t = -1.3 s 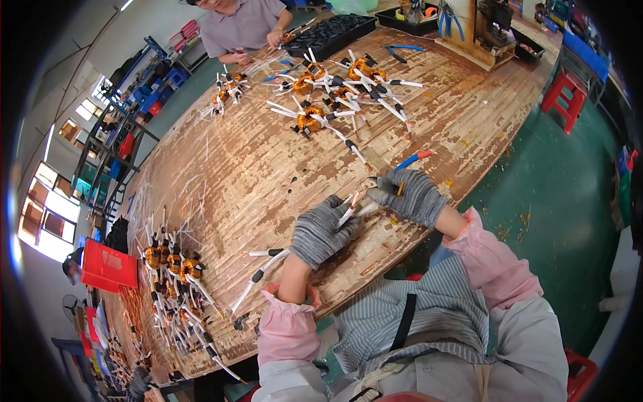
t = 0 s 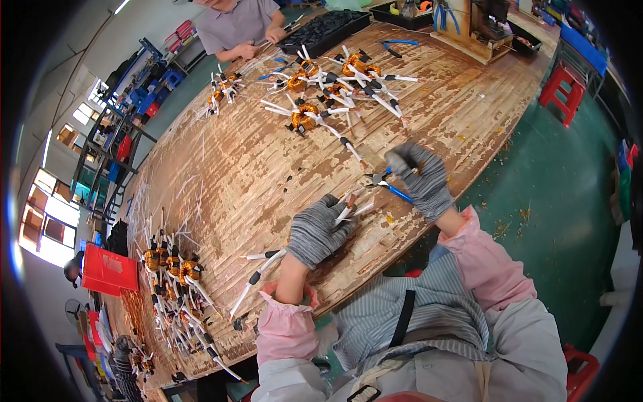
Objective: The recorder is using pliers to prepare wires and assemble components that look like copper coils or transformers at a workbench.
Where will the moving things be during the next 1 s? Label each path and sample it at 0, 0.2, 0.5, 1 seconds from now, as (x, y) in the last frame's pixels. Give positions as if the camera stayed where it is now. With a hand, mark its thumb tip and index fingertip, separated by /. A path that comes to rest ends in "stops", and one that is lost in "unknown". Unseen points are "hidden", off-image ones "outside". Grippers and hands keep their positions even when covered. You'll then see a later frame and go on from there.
copper coil with white-sleeved leads: (328, 228) (324, 227) (321, 229) (305, 237)
left hand: (353, 223)/(349, 208) (351, 221)/(345, 203) (337, 222)/(329, 200) (316, 245)/(296, 216)
right hand: (388, 159)/(387, 161) (378, 177)/(380, 176) (372, 179)/(377, 181) (371, 180)/(375, 182)

